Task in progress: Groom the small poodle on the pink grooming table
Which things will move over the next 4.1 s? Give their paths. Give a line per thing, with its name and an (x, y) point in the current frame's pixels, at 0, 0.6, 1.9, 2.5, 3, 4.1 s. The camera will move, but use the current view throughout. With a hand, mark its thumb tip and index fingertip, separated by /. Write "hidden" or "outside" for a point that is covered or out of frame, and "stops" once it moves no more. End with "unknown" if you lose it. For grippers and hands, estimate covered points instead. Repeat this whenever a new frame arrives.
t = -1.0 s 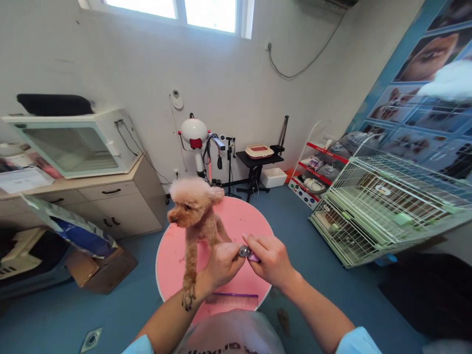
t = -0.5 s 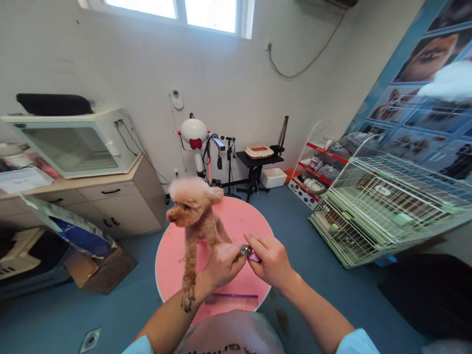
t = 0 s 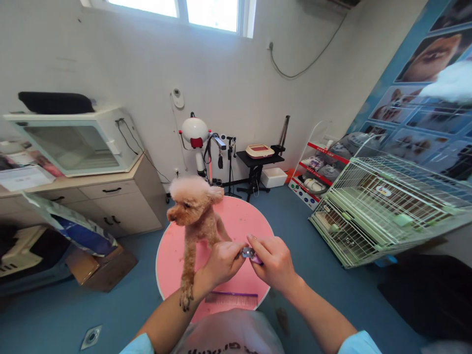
purple-handled nail clippers: (251, 256) (251, 256) (243, 264) (257, 249) (262, 250) (259, 230)
left hand: (244, 252)/(245, 256) (246, 252)/(248, 253) (233, 262)/(245, 226) (234, 252)/(238, 244) (239, 245)/(243, 243) (244, 243)/(241, 248)
right hand: (253, 252)/(245, 235) (255, 252)/(246, 236) (241, 261)/(235, 259) (244, 245)/(246, 247) (251, 244)/(255, 246) (252, 237)/(246, 233)

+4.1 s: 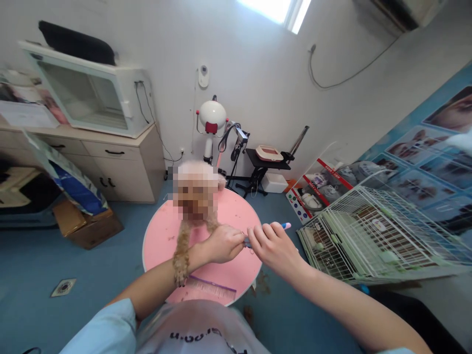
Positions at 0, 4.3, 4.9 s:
small apricot poodle: (198, 208) hidden (209, 212)
purple-handled nail clippers: (264, 234) (229, 270) (242, 260)
right hand: (256, 239)/(250, 233) (221, 266)/(225, 267) (232, 260)/(235, 261)

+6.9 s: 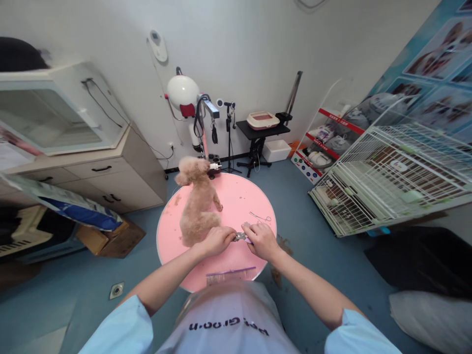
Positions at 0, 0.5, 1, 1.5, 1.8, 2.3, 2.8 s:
right hand: (247, 239)/(242, 226) (247, 238)/(242, 225) (250, 239)/(244, 226) (244, 239)/(242, 225) (242, 238)/(239, 224) (239, 238)/(238, 226) (237, 239)/(237, 231)

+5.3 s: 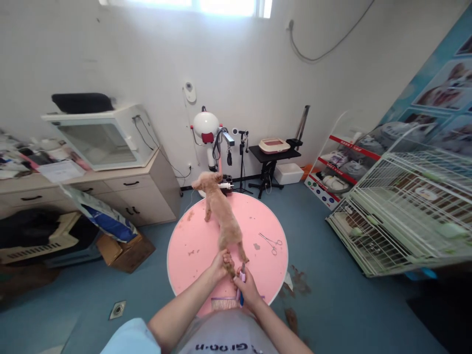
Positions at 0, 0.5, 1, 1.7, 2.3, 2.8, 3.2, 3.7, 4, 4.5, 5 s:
small apricot poodle: (223, 214) (224, 212) (224, 206) stops
purple-handled nail clippers: (242, 281) (246, 280) (259, 280) (255, 260) (254, 259) (257, 259) (257, 264) (255, 257) stops
left hand: (230, 249)/(227, 253) (240, 267)/(236, 272) (246, 265)/(243, 268) (246, 253)/(244, 255) (247, 254)/(245, 255) (246, 254)/(247, 257) (243, 252)/(252, 254) (247, 249)/(247, 252) stops
right hand: (234, 278)/(239, 273) (238, 282)/(240, 280) (251, 274)/(253, 271) (252, 259)/(250, 253) (254, 260)/(251, 252) (256, 261)/(252, 253) (256, 265)/(252, 256) (256, 259)/(253, 244) (256, 257)/(253, 245) (256, 258)/(253, 246) (257, 259)/(252, 249)

